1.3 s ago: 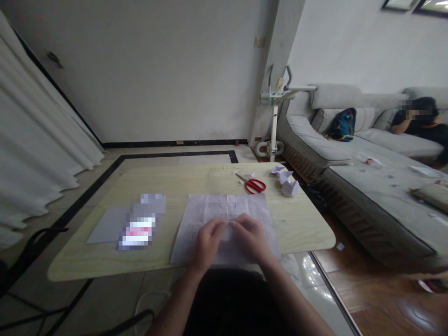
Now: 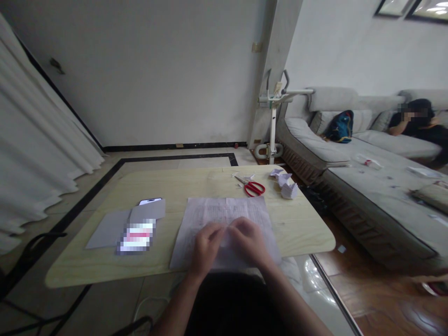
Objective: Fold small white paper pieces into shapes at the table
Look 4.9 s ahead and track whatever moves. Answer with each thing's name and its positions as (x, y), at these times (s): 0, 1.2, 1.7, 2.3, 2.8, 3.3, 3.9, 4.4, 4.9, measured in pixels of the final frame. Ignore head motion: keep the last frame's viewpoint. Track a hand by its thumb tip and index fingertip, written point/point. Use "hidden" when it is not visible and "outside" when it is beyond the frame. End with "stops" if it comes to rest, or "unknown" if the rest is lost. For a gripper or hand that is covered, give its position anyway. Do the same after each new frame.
small white paper piece: (227, 237) (227, 238) (228, 236) (227, 235) (231, 243) (231, 247) (233, 252) stops
left hand: (225, 228)/(228, 230) (225, 228)/(225, 230) (227, 227)/(230, 229) (222, 228)/(224, 229) (225, 235)/(227, 236) (227, 238)/(229, 246) (230, 245)/(229, 256) (231, 245)/(229, 260) (233, 247)/(231, 260)
right hand: (231, 227)/(231, 230) (231, 228)/(232, 233) (233, 227)/(232, 230) (234, 232)/(233, 227) (239, 233)/(239, 242) (237, 237)/(239, 247) (239, 243)/(242, 255) (241, 247)/(241, 257) (241, 247)/(242, 258)

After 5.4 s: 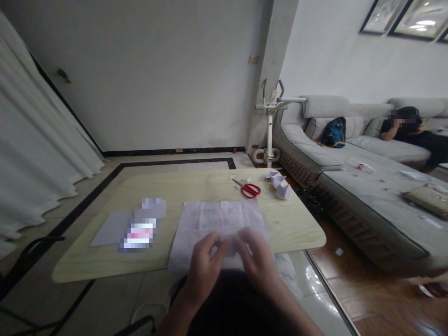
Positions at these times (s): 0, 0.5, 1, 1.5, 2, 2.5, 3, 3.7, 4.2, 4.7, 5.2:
left hand: (228, 239)/(225, 252) (227, 239)/(228, 250) (230, 243)/(229, 254) (228, 240)/(228, 251) (222, 237)/(226, 232) (225, 239)/(227, 246) (223, 236)/(226, 245) (216, 228)/(218, 236) (219, 231)/(219, 242) (229, 239)/(223, 252) (226, 239)/(222, 256)
right hand: (236, 239)/(238, 250) (236, 240)/(239, 252) (238, 241)/(242, 255) (236, 243)/(235, 257) (237, 244)/(236, 255) (234, 245)/(235, 259) (230, 245)/(230, 258) (232, 239)/(234, 252) (232, 245)/(229, 255) (236, 241)/(236, 256) (236, 240)/(236, 256)

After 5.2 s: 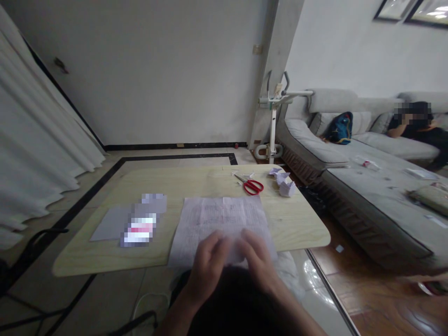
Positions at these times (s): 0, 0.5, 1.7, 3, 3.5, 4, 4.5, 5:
small white paper piece: (234, 249) (236, 253) (234, 243) (237, 264) (238, 258) (242, 259) (235, 248) (235, 249)
left hand: (228, 238)/(224, 255) (231, 240)/(230, 259) (229, 239)/(235, 237) (228, 250)/(223, 265) (232, 251)/(224, 270) (235, 254)/(229, 274) (227, 244)/(222, 263) (231, 242)/(227, 264)
right hand: (239, 239)/(238, 255) (240, 241)/(248, 260) (239, 236)/(242, 243) (241, 249)/(247, 262) (242, 242)/(247, 258) (242, 240)/(251, 256) (242, 232)/(246, 251) (239, 234)/(239, 245)

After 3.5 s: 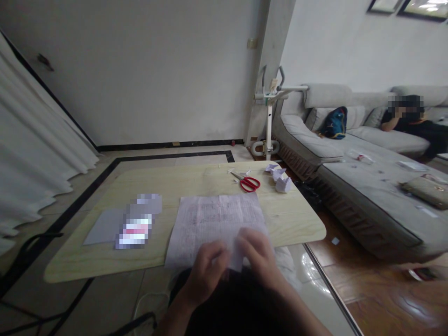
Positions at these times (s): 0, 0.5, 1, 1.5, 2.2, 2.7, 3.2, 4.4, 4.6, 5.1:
small white paper piece: (235, 256) (238, 257) (232, 246) (231, 247) (229, 243) (229, 240) (229, 244) (230, 243) (233, 242) (234, 244)
left hand: (229, 250)/(221, 268) (232, 252)/(226, 272) (223, 242)/(219, 262) (228, 241)/(224, 262) (224, 235)/(226, 250) (223, 234)/(226, 234) (223, 239)/(226, 250) (223, 235)/(228, 243) (225, 237)/(230, 242) (226, 237)/(233, 241)
right hand: (238, 240)/(244, 256) (239, 238)/(248, 253) (238, 230)/(243, 249) (235, 232)/(236, 243) (233, 232)/(234, 235) (234, 234)/(232, 232) (236, 237)/(232, 232) (235, 237)/(230, 233) (236, 236)/(235, 235) (235, 236)/(239, 235)

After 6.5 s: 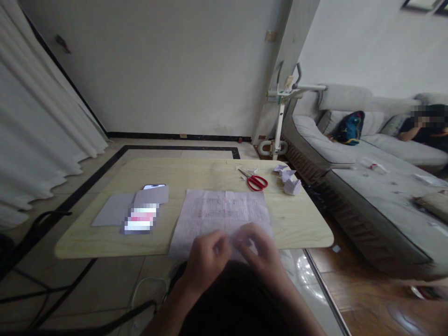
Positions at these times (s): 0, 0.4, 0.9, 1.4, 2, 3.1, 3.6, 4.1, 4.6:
left hand: (226, 240)/(229, 251) (223, 238)/(225, 247) (228, 233)/(230, 240) (233, 236)/(236, 230) (242, 245)/(243, 233) (243, 244)/(244, 248) (240, 244)/(241, 246) stops
right hand: (238, 241)/(239, 243) (238, 246)/(236, 246) (237, 246)/(233, 242) (242, 238)/(239, 228) (242, 233)/(240, 239) (243, 234)/(243, 244) (242, 234)/(242, 243) (243, 235)/(243, 245) (243, 235)/(245, 247)

